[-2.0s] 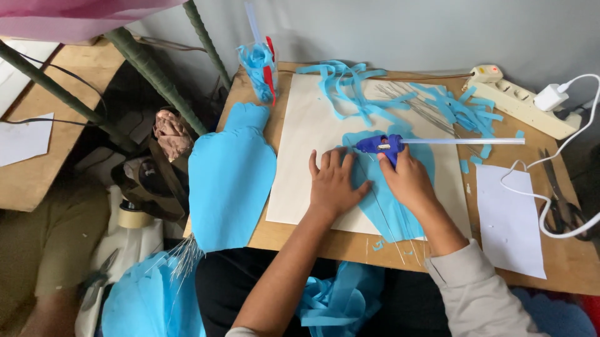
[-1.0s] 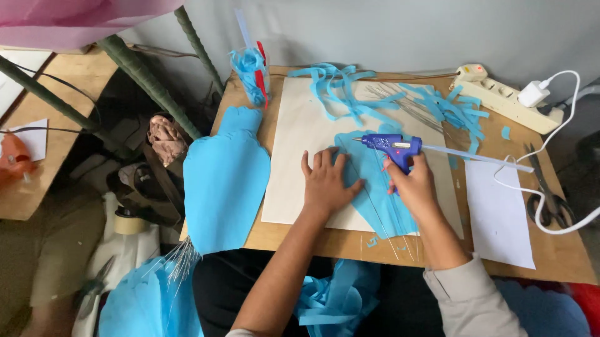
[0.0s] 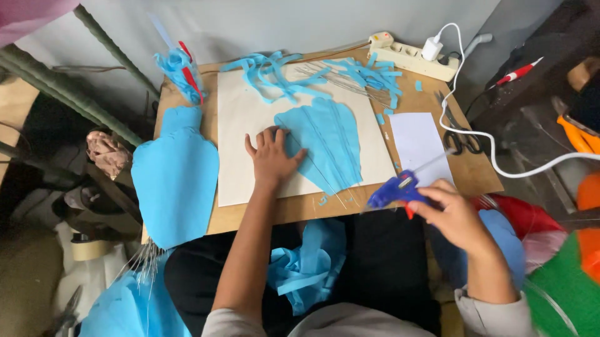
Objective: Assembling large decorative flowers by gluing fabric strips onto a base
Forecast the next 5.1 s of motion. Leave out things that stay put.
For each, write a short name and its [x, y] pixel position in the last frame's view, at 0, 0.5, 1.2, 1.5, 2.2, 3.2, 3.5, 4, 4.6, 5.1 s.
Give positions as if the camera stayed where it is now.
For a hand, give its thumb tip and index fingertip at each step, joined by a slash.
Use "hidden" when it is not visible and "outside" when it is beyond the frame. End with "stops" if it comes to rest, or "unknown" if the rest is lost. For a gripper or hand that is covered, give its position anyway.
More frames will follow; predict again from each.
blue hot glue gun: [398, 190] [450, 151] stops
long blue fabric strip: hidden hidden [310, 82] [310, 73] [360, 230] [326, 170] [329, 172] [327, 172] [325, 173] [322, 171]
right hand: [411, 206]/[416, 194] [448, 162]/[463, 169] [329, 94]/[331, 92] [319, 44]/[317, 41] [370, 214]/[365, 207] [284, 119]/[283, 115] stops

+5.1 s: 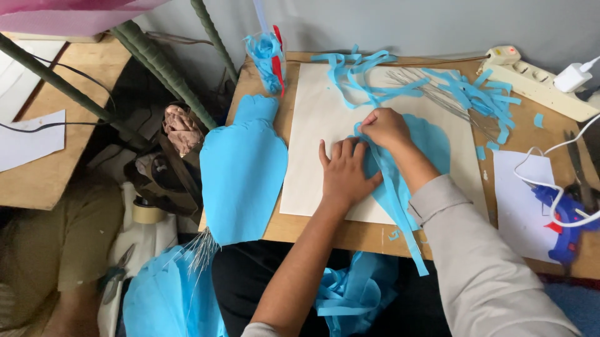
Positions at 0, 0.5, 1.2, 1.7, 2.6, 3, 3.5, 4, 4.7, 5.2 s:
left hand: [384, 172]/[365, 149] [384, 173]/[366, 150] [383, 175]/[367, 149] [385, 175]/[367, 150] [384, 175]/[368, 157] [383, 175]/[367, 154] [385, 175]/[364, 150] [387, 174]/[364, 139] stops
right hand: [361, 129]/[363, 126] [377, 118]/[369, 114] [381, 137]/[361, 131] [384, 140]/[361, 130] [383, 128]/[363, 127] [384, 138]/[364, 134] [381, 139]/[382, 136] [372, 160]/[380, 148] [387, 170]/[379, 156] [397, 177]/[386, 170]

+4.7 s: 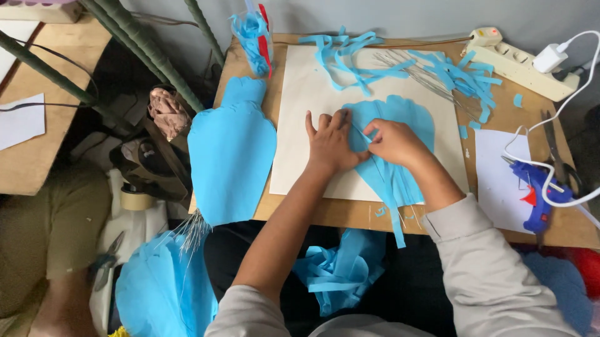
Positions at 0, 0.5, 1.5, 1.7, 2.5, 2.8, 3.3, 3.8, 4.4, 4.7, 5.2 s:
long blue fabric strip: [384, 178] [383, 172] [383, 175] [382, 174] [374, 170] [379, 172] [379, 184] [375, 179] [375, 179] [377, 177] [362, 90]
left hand: [374, 153]/[350, 115] [373, 151]/[348, 113] [374, 153]/[349, 114] [374, 154]/[349, 115] [364, 143]/[351, 117] [365, 143]/[351, 119] [365, 146]/[350, 120] [368, 145]/[350, 118] [353, 134]/[357, 119] [358, 140]/[356, 113] [357, 144]/[349, 122]
right hand: [373, 147]/[366, 135] [383, 154]/[372, 148] [382, 153]/[374, 153] [381, 153]/[375, 156] [398, 195]/[384, 190] [405, 229]/[399, 225] [415, 272]/[402, 252] [397, 296]/[382, 284] [392, 179]/[391, 168] [374, 159]/[366, 138] [387, 52]/[378, 26]

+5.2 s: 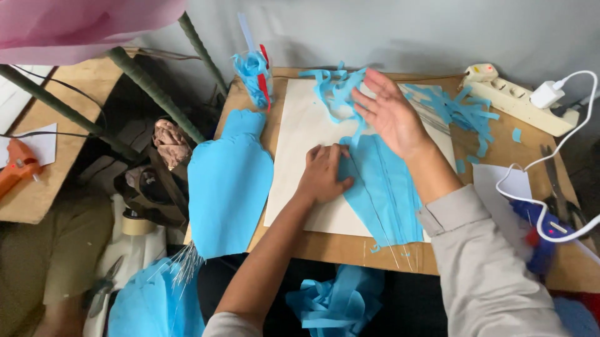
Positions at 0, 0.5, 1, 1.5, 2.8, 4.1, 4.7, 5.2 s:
blue hot glue gun: [544, 227] [544, 227] [555, 233] [466, 254] [393, 147] [384, 162] [385, 167] [390, 169]
long blue fabric strip: [359, 126] [356, 112] stops
left hand: [353, 181]/[345, 159] [353, 178]/[356, 150] [360, 176]/[352, 149] [366, 178]/[353, 147] [360, 182]/[349, 146] stops
right hand: [379, 98]/[370, 73] [500, 235]/[498, 224] [542, 250]/[553, 249] [463, 283]/[450, 266] [388, 158]/[394, 159] [378, 172]/[394, 171] [381, 179]/[398, 177] [385, 181]/[401, 181]

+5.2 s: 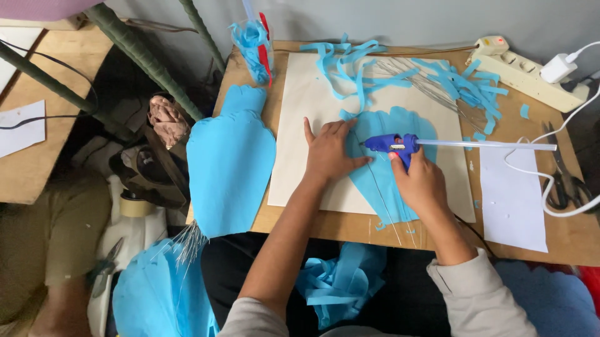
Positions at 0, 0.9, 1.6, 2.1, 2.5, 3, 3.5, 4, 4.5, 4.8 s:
blue hot glue gun: [396, 145] [400, 155] [404, 159] [408, 160] [413, 188] [466, 187] [433, 249] [555, 204] stops
left hand: [367, 160]/[354, 121] [372, 172]/[356, 123] [373, 173]/[355, 123] [374, 173]/[356, 122] [376, 174]/[357, 119] [378, 175]/[359, 122] [383, 175]/[363, 121] [383, 175]/[358, 121] [379, 176]/[349, 112] [371, 176]/[347, 108]
right hand: [392, 156]/[407, 156] [397, 165]/[411, 165] [400, 169]/[413, 168] [408, 173]/[421, 169] [404, 199]/[432, 189] [463, 206]/[472, 193] [442, 254]/[437, 255] [552, 223]/[563, 229] [510, 199]/[511, 201] [372, 143]/[373, 138]

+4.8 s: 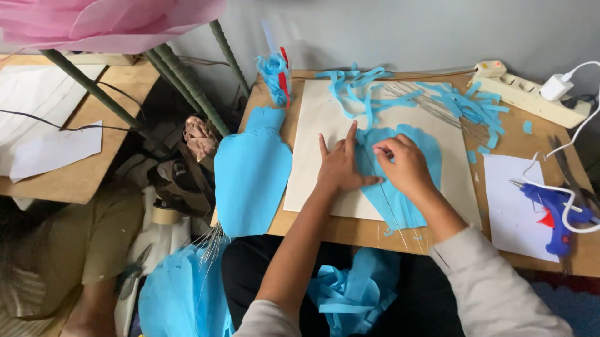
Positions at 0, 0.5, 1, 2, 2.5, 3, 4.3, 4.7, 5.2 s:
long blue fabric strip: [368, 107] [371, 111] [392, 145] [386, 154] [378, 155] [365, 155] [379, 161] stops
left hand: [377, 182]/[354, 122] [377, 180]/[351, 121] [377, 180]/[353, 121] [378, 181]/[353, 125] [376, 180]/[353, 125] [376, 179]/[354, 128] [372, 163]/[357, 122] [365, 150]/[361, 114] [371, 167]/[373, 150]
right hand: [377, 153]/[378, 148] [363, 133]/[373, 129] [386, 163]/[395, 163] [378, 176]/[379, 171] [371, 169]/[378, 167] [363, 162]/[375, 164] [383, 188]/[385, 186] stops

